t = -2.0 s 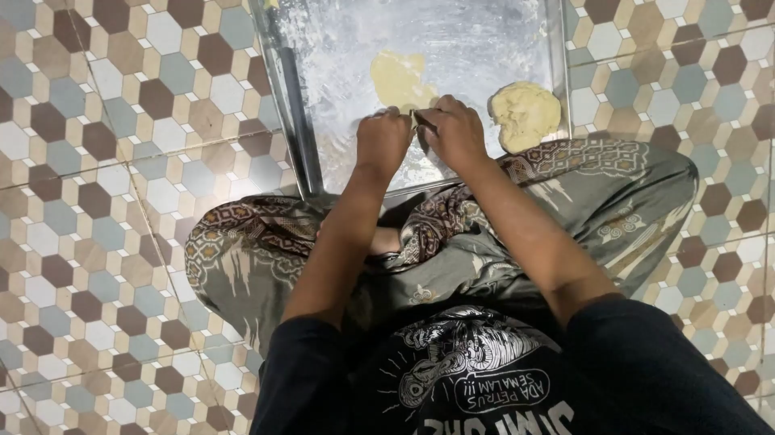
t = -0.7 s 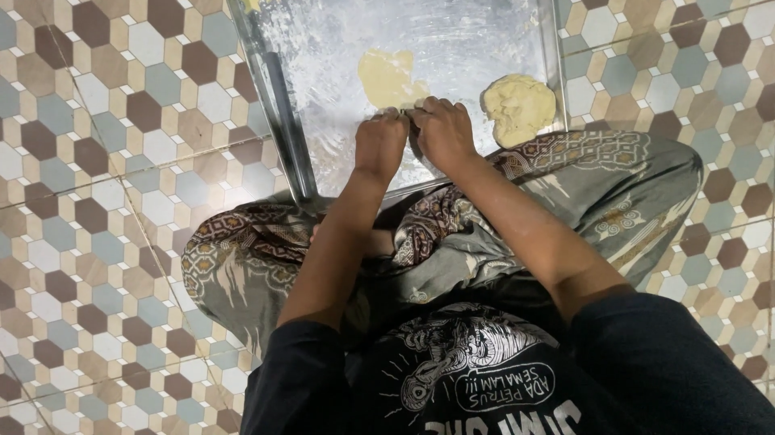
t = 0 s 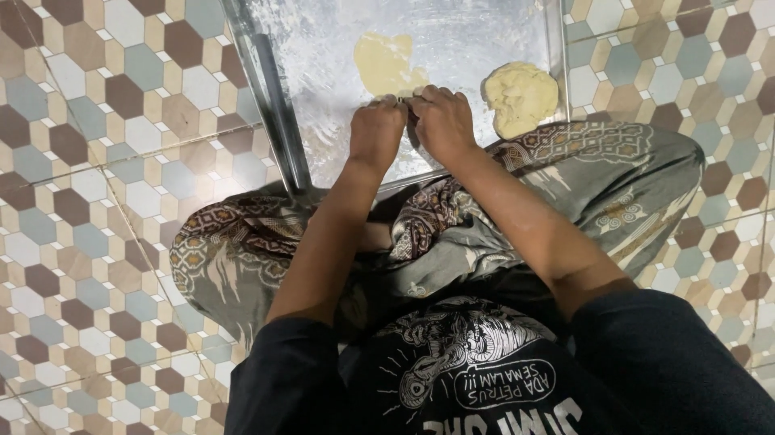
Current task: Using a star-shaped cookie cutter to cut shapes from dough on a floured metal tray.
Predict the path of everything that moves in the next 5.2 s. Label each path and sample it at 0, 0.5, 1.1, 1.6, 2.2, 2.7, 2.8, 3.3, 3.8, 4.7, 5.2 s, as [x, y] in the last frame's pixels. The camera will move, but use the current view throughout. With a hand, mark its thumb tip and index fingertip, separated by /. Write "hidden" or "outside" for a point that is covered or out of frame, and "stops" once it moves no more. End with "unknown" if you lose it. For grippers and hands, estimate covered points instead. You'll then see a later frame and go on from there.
star-shaped metal cookie cutter: [403, 104] [401, 110] [407, 111] [432, 86] [416, 85] [416, 83] [416, 84] stops
left hand: [394, 116]/[396, 117] [402, 129]/[391, 111] [405, 122]/[396, 114] [360, 113]/[359, 93] [390, 106]/[386, 95] [396, 102]/[404, 69] [395, 100]/[406, 68] [402, 100]/[403, 75] [402, 95]/[408, 72] [408, 90]/[413, 84] [405, 89]/[406, 91]
right hand: [419, 117]/[411, 109] [413, 124]/[410, 102] [412, 123]/[411, 104] [435, 96]/[432, 80] [426, 97]/[429, 79] [448, 89]/[436, 75] [440, 89]/[434, 78] [434, 91]/[430, 84] [435, 91]/[430, 87] [434, 89]/[431, 91] [423, 105]/[422, 89]

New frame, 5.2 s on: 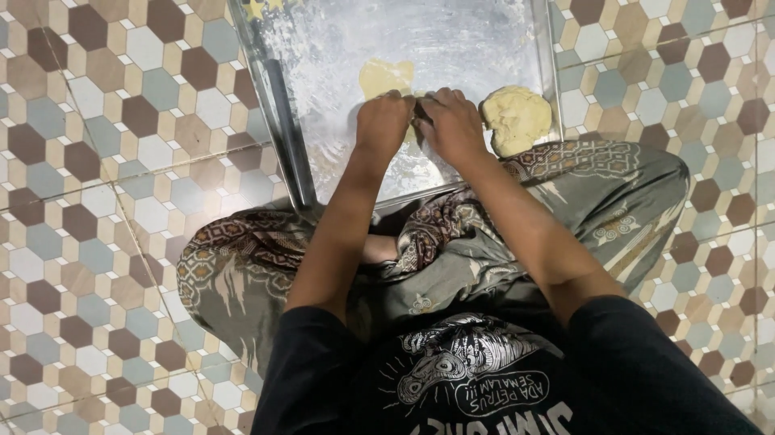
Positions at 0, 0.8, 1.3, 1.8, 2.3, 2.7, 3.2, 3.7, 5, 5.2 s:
star-shaped metal cookie cutter: [417, 109] [419, 107] [414, 111] [413, 112] [414, 107] [419, 104] [415, 107] [452, 103] [400, 105] [400, 103]
left hand: [404, 108]/[405, 110] [381, 101]/[380, 67] [345, 99]/[334, 69] [345, 98]/[333, 67] [347, 97]/[334, 67] [345, 97]/[333, 70] [347, 99]/[334, 70] [360, 102]/[353, 79] [394, 107]/[394, 103] [398, 105]/[395, 97]
right hand: [422, 123]/[421, 108] [422, 118]/[422, 105] [420, 117]/[418, 104] [419, 118]/[417, 104] [419, 116]/[417, 98] [422, 118]/[421, 96] [421, 119]/[418, 98] [458, 103]/[453, 94] [425, 130]/[437, 108] [426, 131]/[437, 108]

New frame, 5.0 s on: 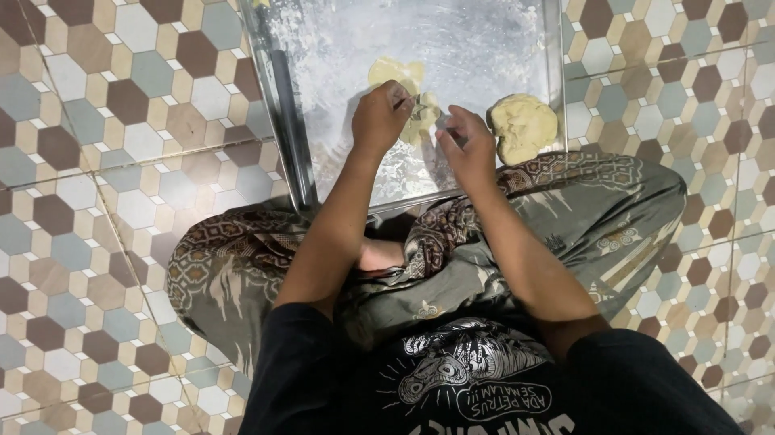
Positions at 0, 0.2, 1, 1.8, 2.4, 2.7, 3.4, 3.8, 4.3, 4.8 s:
right hand: [438, 131]/[451, 109] [438, 132]/[451, 109] [443, 131]/[450, 109] [444, 126]/[448, 107] [444, 102]/[412, 90] [439, 108]/[413, 95] [433, 103]/[411, 97] [432, 111]/[414, 104] [432, 103]/[417, 108] [432, 114]/[419, 111]

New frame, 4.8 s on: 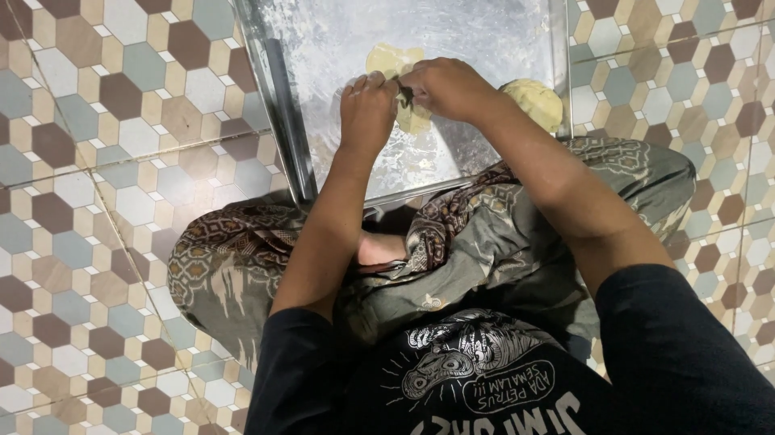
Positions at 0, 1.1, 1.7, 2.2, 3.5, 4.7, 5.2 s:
star-shaped metal cookie cutter: [404, 94] [401, 93] [400, 92] [396, 94] [404, 91] [410, 82] [445, 79]
left hand: [389, 98]/[391, 92] [391, 103]/[390, 108] [394, 102]/[391, 104] [384, 103]/[383, 96] [340, 133]/[334, 121] [380, 142]/[397, 105] [369, 126]/[385, 88]
right hand: [427, 100]/[413, 97] [418, 96]/[406, 99] [420, 95]/[410, 100] [410, 101]/[406, 100] [419, 94]/[411, 91] [422, 89]/[418, 91] [457, 89]/[451, 84]

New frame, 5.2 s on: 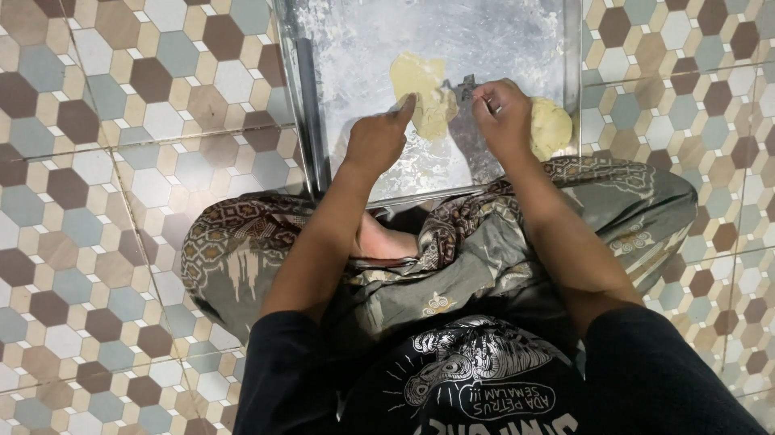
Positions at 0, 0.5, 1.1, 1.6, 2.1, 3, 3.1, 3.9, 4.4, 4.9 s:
star-shaped metal cookie cutter: [469, 92] [431, 73] [422, 72] [423, 77] [423, 77] [421, 80] [422, 79] [428, 83] stops
left hand: [389, 131]/[408, 96] [394, 129]/[407, 99] [407, 92]/[408, 59] [404, 93]/[408, 72] [400, 92]/[402, 77] [403, 93]/[404, 81] [401, 89]/[402, 77] [416, 90]/[414, 85] [411, 92]/[411, 100] [409, 92]/[411, 102]
right hand: [479, 101]/[475, 96] [440, 85]/[436, 82] [481, 96]/[476, 90] [465, 86]/[456, 81] [446, 91]/[437, 88] [440, 91]/[434, 88] [442, 90]/[435, 85] [441, 94]/[435, 79] [440, 97]/[432, 86] [438, 89]/[437, 93]

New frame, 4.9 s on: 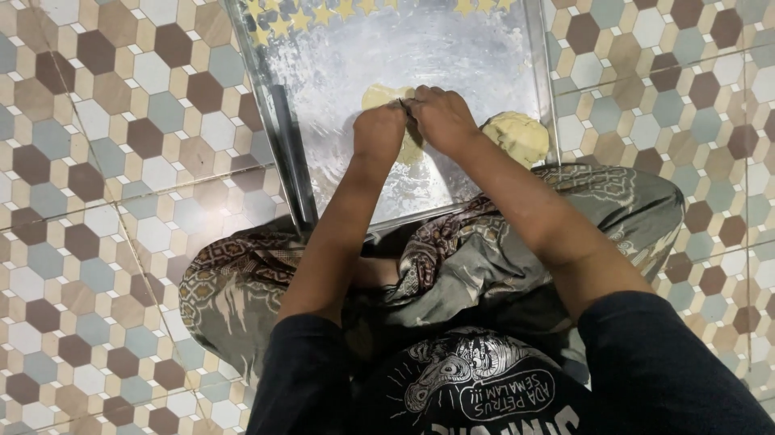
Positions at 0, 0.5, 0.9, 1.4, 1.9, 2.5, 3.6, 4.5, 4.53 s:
left hand: [390, 116]/[394, 124] [389, 117]/[393, 127] [387, 116]/[391, 127] [387, 117]/[391, 119] [387, 118]/[392, 124] [401, 118]/[390, 106] [400, 113]/[389, 105] [375, 133]/[384, 111] [376, 135]/[386, 112]
right hand: [416, 110]/[417, 113] [419, 109]/[414, 113] [418, 108]/[413, 114] [418, 113]/[410, 111] [421, 110]/[412, 110] [452, 125]/[452, 96] [445, 160]/[445, 140] [412, 101]/[416, 106] [411, 101]/[416, 105]

